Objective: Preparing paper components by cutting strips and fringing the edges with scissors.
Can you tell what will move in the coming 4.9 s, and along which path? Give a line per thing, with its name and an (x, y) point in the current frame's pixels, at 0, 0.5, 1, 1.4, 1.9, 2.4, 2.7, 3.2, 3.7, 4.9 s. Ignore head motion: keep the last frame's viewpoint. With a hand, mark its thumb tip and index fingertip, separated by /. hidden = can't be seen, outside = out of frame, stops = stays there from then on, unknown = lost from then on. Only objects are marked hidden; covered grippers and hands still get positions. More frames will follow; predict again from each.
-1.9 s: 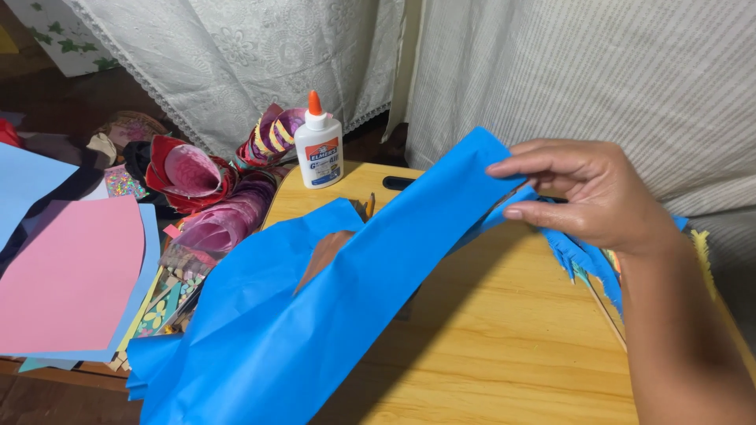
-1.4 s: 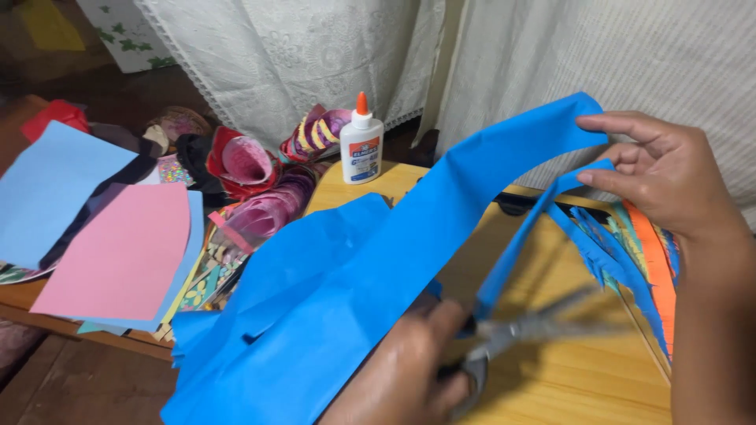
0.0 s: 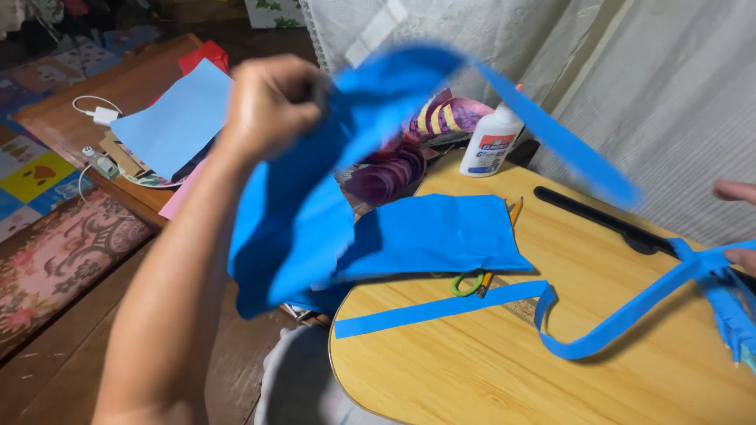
large blue paper sheet: (325, 189) (240, 179) (297, 197) stops
long blue paper strip: hidden hidden (561, 373) (564, 385) (569, 317) (546, 310) (518, 299) (523, 315) (652, 324) (697, 296)
black-handled scissors: (321, 97) (236, 48) outside (531, 220) (507, 217) (560, 210) (525, 214) stops
left hand: (310, 109)/(332, 89) (124, 52)/(130, 56) (148, 13)/outside (527, 237)/(517, 197) (485, 220)/(491, 210) (595, 219)/(532, 239) (579, 285)/(568, 277) (574, 266)/(573, 256) (566, 296)/(574, 288) (561, 247)/(561, 245)

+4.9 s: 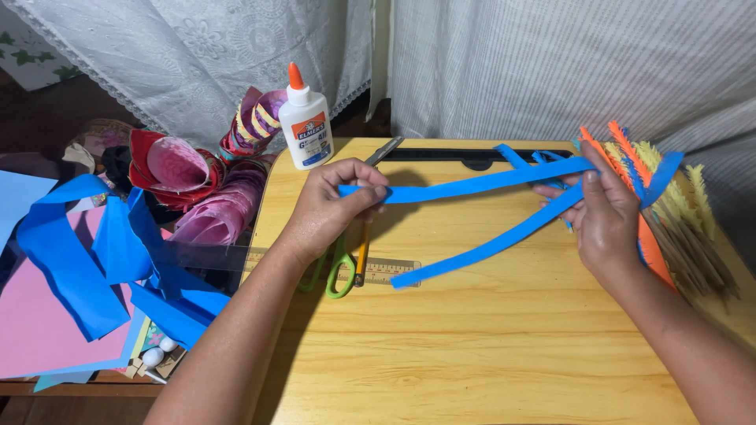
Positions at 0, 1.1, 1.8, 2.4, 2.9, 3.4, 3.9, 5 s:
long blue paper strip: (508, 179) (496, 167) (452, 152) (451, 160) (459, 160) (454, 158) (467, 154) (476, 174)
left hand: (385, 190)/(385, 187) (418, 238)/(416, 236) (404, 199)/(405, 195) (391, 204)/(391, 196) (389, 209)/(394, 204) (391, 208)/(395, 204) (402, 212)/(399, 201) (399, 197)/(400, 194)
right hand: (589, 172)/(586, 143) (595, 72)/(590, 55) (408, 191)/(404, 173) (417, 181)/(415, 171) (412, 190)/(415, 177) (411, 188)/(413, 175) (415, 182)/(419, 168) (415, 191)/(414, 176)

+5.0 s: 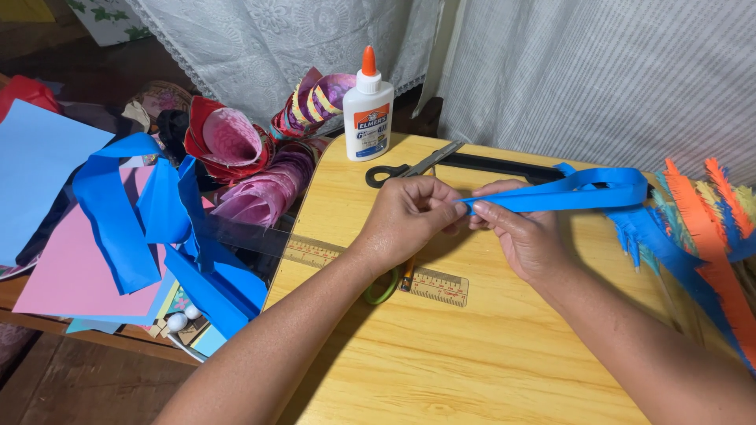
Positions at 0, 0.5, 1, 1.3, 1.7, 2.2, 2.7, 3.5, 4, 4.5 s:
long blue paper strip: (553, 197) (553, 196) (565, 169) (561, 165) (549, 169) (585, 159) (582, 149) (584, 139) (591, 133) (592, 124)
left hand: (461, 208)/(462, 205) (446, 193)/(454, 196) (454, 220)/(454, 226) (450, 220)/(449, 228) (449, 224)/(449, 229) (449, 219)/(439, 231) (429, 186)/(423, 200) (414, 173)/(405, 184) (416, 168)/(413, 177) (410, 151)/(414, 147)
right hand: (476, 204)/(477, 187) (475, 205)/(475, 188) (493, 180)/(481, 177) (517, 160)/(506, 164) (512, 161)/(521, 183) (637, 108)/(629, 124) (702, 94)/(702, 107) (732, 115)/(735, 103) outside outside/(750, 111)

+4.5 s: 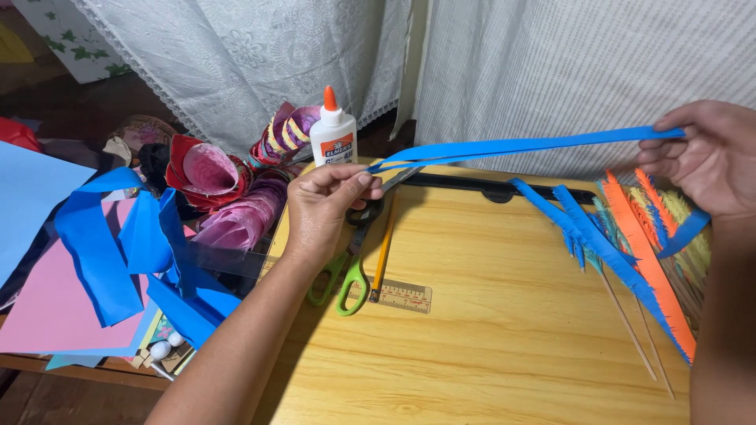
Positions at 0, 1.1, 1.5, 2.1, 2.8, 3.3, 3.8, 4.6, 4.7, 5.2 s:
long blue paper strip: (526, 145) (487, 316) (468, 326) (450, 322) (448, 320) (448, 322) (449, 320) (439, 320) (434, 319) (426, 315)
left hand: (369, 175)/(373, 172) (412, 240)/(416, 204) (414, 230)/(415, 203) (421, 226)/(418, 220) (424, 228)/(423, 223) (423, 230)/(423, 219) (423, 220)/(425, 204) (405, 208)/(407, 192) (402, 205)/(404, 189) (379, 186)/(381, 171)
right hand: (695, 112)/(658, 128) (415, 245)/(418, 256) (416, 244)/(422, 244) (420, 237)/(421, 239) (421, 232)/(423, 237) (421, 233)/(420, 237) (422, 233)/(419, 236) (415, 259)/(415, 247) (412, 265)/(412, 251) (409, 308)/(399, 290)

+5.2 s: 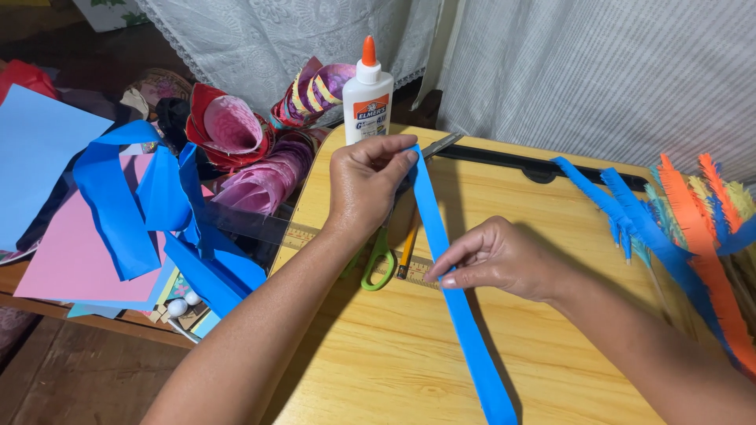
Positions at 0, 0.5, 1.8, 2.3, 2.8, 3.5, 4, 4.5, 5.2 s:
long blue paper strip: (456, 295) (507, 219) (537, 165) (529, 164) (581, 230) (583, 232) (589, 243) (591, 239) (588, 261)
black-handled scissors: (425, 153) (425, 153) (425, 153) (425, 153) (425, 153) (425, 153) (425, 153) (433, 156) (496, 135)
left hand: (414, 154)/(417, 137) (413, 147)/(400, 122) (474, 219)/(461, 242) (471, 214)/(448, 237) (454, 255)/(436, 267) (411, 207)/(399, 207) (389, 234)/(384, 213) (387, 190)/(382, 162) (433, 173)/(428, 154)
right hand: (438, 286)/(429, 267) (502, 236)/(486, 217) (527, 160)/(532, 145) (550, 142)/(554, 123) (648, 156)/(632, 107) (478, 192)/(472, 208) (502, 172)/(485, 183) (520, 164)/(486, 183) (527, 176)/(499, 179)

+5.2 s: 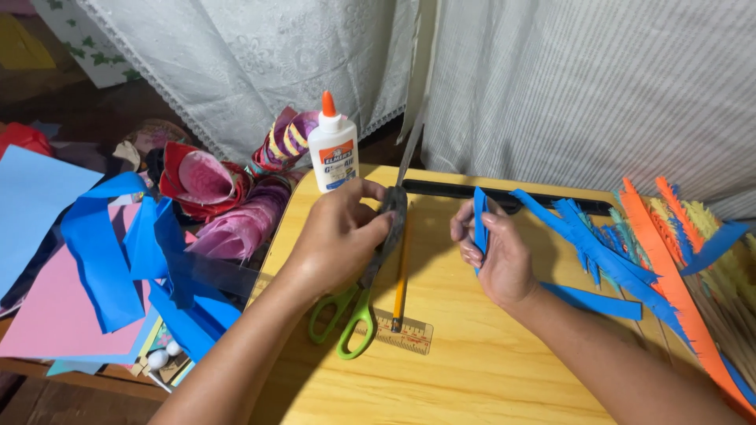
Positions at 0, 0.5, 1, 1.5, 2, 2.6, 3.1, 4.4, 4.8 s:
long blue paper strip: (553, 294) (562, 299) (558, 295) (554, 292) (552, 290) (552, 287) (547, 296) (501, 283) (499, 287)
black-handled scissors: (396, 201) (470, 287) (468, 289) (464, 284) (465, 286) (468, 289) (400, 206) (391, 202) (407, 213)
left hand: (389, 217)/(387, 198) (493, 323)/(492, 329) (489, 326)/(499, 331) (487, 320)/(494, 325) (486, 320)/(496, 323) (493, 324)/(495, 332) (417, 226)/(408, 218) (410, 225)/(400, 207) (423, 240)/(414, 219)
right hand: (487, 212)/(462, 216) (487, 212)/(474, 215) (488, 211)/(477, 215) (481, 226)/(475, 233) (478, 226)/(473, 235) (478, 228)/(468, 229) (474, 214)/(458, 206) (455, 244)/(451, 235) (447, 252)/(439, 243)

